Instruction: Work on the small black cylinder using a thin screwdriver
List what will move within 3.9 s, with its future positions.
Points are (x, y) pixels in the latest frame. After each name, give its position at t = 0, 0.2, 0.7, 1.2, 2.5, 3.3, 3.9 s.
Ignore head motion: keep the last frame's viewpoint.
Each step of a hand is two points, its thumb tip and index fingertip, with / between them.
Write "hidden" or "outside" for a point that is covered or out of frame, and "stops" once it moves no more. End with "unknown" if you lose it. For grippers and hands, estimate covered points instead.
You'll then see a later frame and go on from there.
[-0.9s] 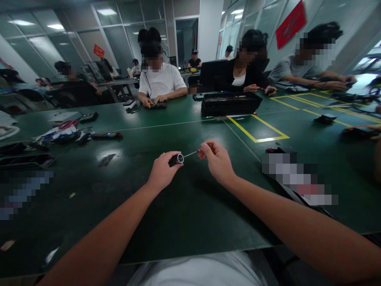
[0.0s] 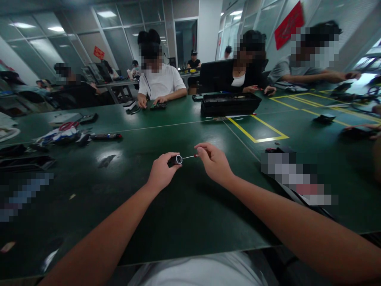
right hand: (198, 149)/(194, 150) (202, 143)/(199, 146) (203, 143)/(200, 147) (201, 144)/(199, 149) (198, 144)/(199, 154) (193, 150)/(200, 163) (198, 148)/(197, 146)

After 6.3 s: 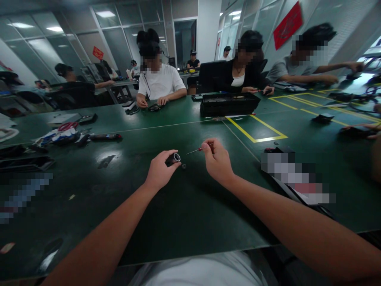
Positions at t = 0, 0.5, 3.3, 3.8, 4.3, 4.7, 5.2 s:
thin red-handled screwdriver: (198, 150) (197, 146) (191, 160) (191, 159) (192, 158) (193, 163) (195, 156)
small black cylinder with silver rim: hidden hidden hidden hidden hidden (128, 156) (163, 156)
left hand: (178, 162)/(178, 151) (182, 164)/(180, 161) unknown
right hand: (203, 144)/(202, 146) (205, 143)/(202, 144) (197, 148)/(196, 154) (197, 148)/(197, 154) (197, 148)/(198, 153) (197, 147)/(197, 154) (202, 145)/(201, 151)

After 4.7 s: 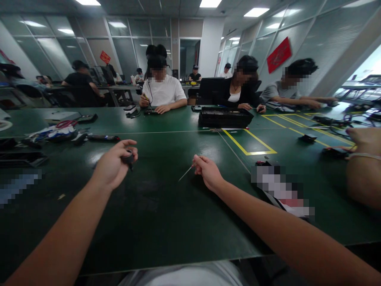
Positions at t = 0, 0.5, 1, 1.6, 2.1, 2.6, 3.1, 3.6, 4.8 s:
small black cylinder with silver rim: (128, 159) (161, 162) (166, 168) (168, 169) (168, 170) (166, 168) (170, 170) stops
left hand: (131, 155)/(135, 144) (166, 166)/(170, 158) (167, 172)/(171, 163) (170, 173)/(174, 163) (171, 175)/(174, 165) (169, 173)/(173, 163) (172, 175)/(175, 165) (174, 178)/(178, 168) (174, 176)/(178, 165)
right hand: (194, 156)/(194, 162) (199, 154)/(198, 159) (195, 161)/(192, 161) (192, 164)/(189, 162) (192, 162)/(199, 178) (191, 166)/(189, 166) (193, 163)/(187, 168) (195, 163)/(191, 163) (199, 156)/(197, 159)

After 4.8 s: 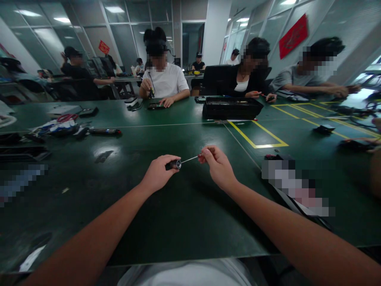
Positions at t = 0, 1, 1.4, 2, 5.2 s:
small black cylinder with silver rim: (174, 164) (173, 166) (180, 170) (165, 160) hidden
left hand: (177, 170)/(181, 159) (184, 171)/(181, 163) (187, 174)/(189, 166) (176, 160)/(177, 156) (57, 167)/(55, 160)

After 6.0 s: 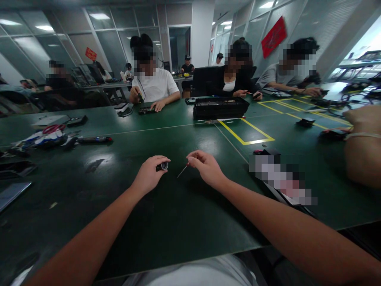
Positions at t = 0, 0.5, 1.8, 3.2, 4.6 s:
thin red-handled screwdriver: (185, 168) (181, 161) (182, 165) (182, 162) (193, 150)
small black cylinder with silver rim: (163, 166) (162, 165) (162, 167) (165, 167) (178, 174)
left hand: (166, 170)/(170, 161) (165, 169)/(167, 159) (166, 170)/(169, 159) (169, 171)/(171, 160) (183, 179)/(185, 167)
right hand: (189, 158)/(187, 160) (187, 161)/(183, 157) (185, 158)/(195, 175) (186, 160)/(186, 158) (198, 148)/(196, 148)

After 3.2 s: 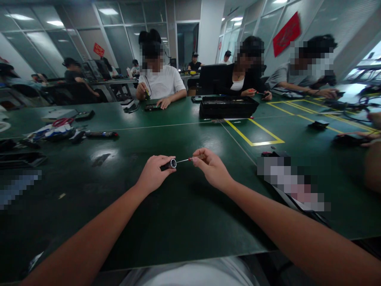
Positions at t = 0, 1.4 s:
thin red-handled screwdriver: (188, 160) (200, 149)
small black cylinder with silver rim: (170, 164) (183, 172)
left hand: (174, 169)/(176, 158) (187, 177)/(190, 165)
right hand: (193, 158)/(193, 156) (205, 147)/(203, 146)

